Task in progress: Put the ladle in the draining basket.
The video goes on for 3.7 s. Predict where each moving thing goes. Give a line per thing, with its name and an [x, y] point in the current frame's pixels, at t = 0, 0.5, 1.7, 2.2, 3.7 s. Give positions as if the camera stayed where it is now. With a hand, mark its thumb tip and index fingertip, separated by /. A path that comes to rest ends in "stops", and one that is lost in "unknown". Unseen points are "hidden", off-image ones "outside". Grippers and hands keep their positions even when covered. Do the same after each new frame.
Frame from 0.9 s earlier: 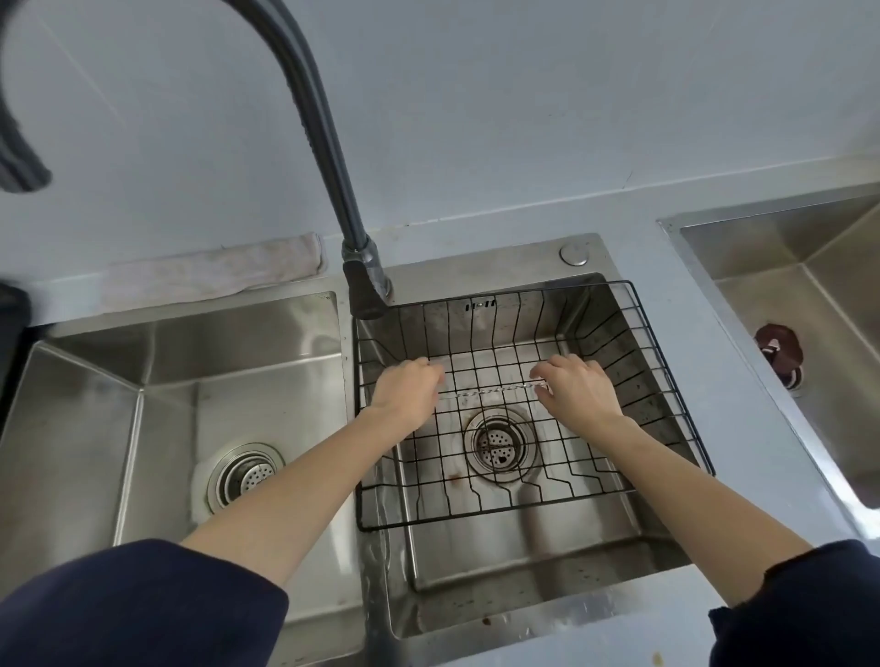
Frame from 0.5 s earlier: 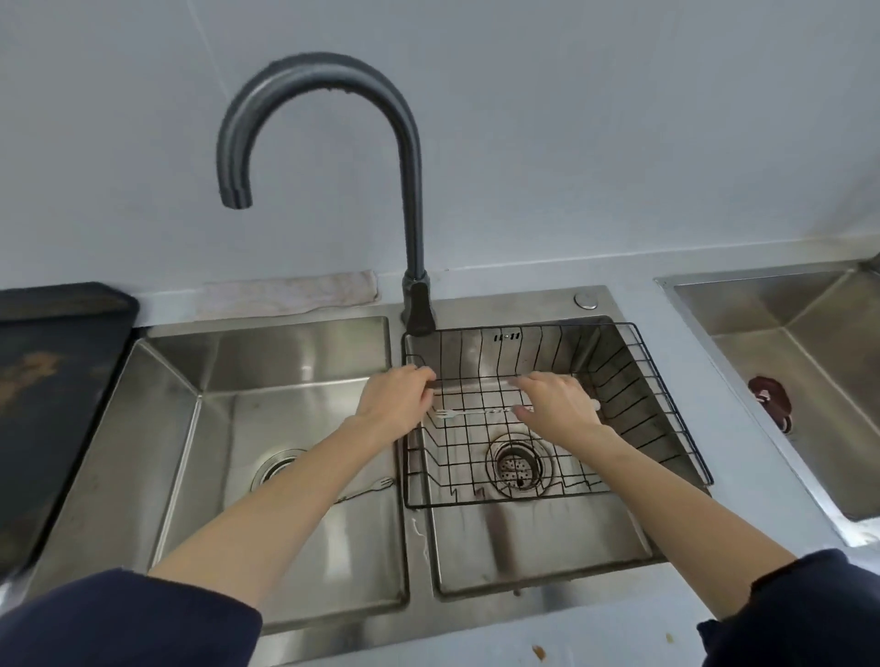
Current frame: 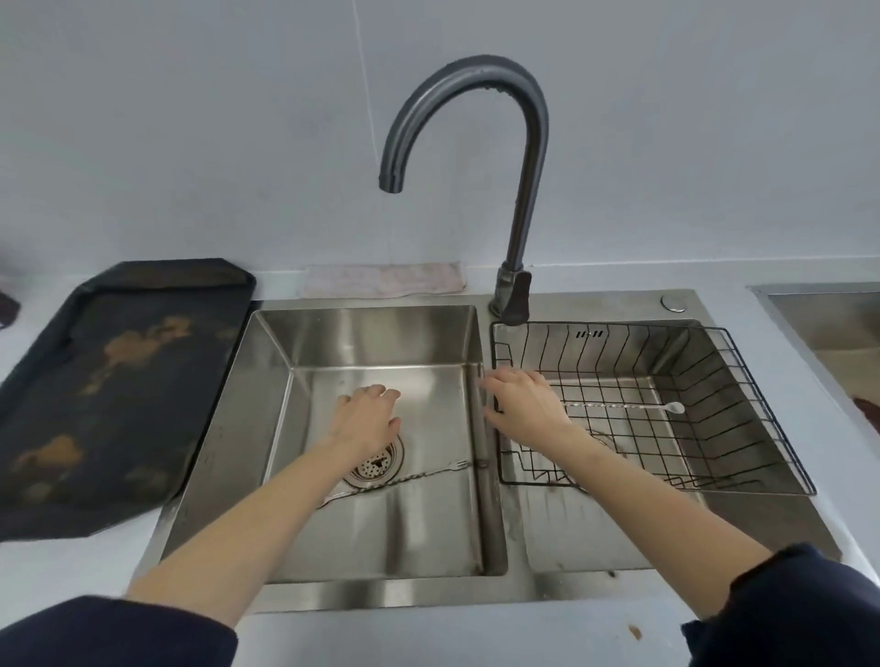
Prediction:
long twisted metal spoon: [396, 481] [396, 481] [392, 512] [385, 464] [596, 425]
left hand: [398, 414]/[396, 388] [341, 457]/[345, 431] [334, 478]/[341, 474] [320, 451]/[327, 444] [572, 408]/[571, 408]
right hand: [482, 402]/[474, 372] [416, 444]/[410, 420] [428, 461]/[420, 457] [422, 442]/[416, 439] [672, 420]/[668, 419]

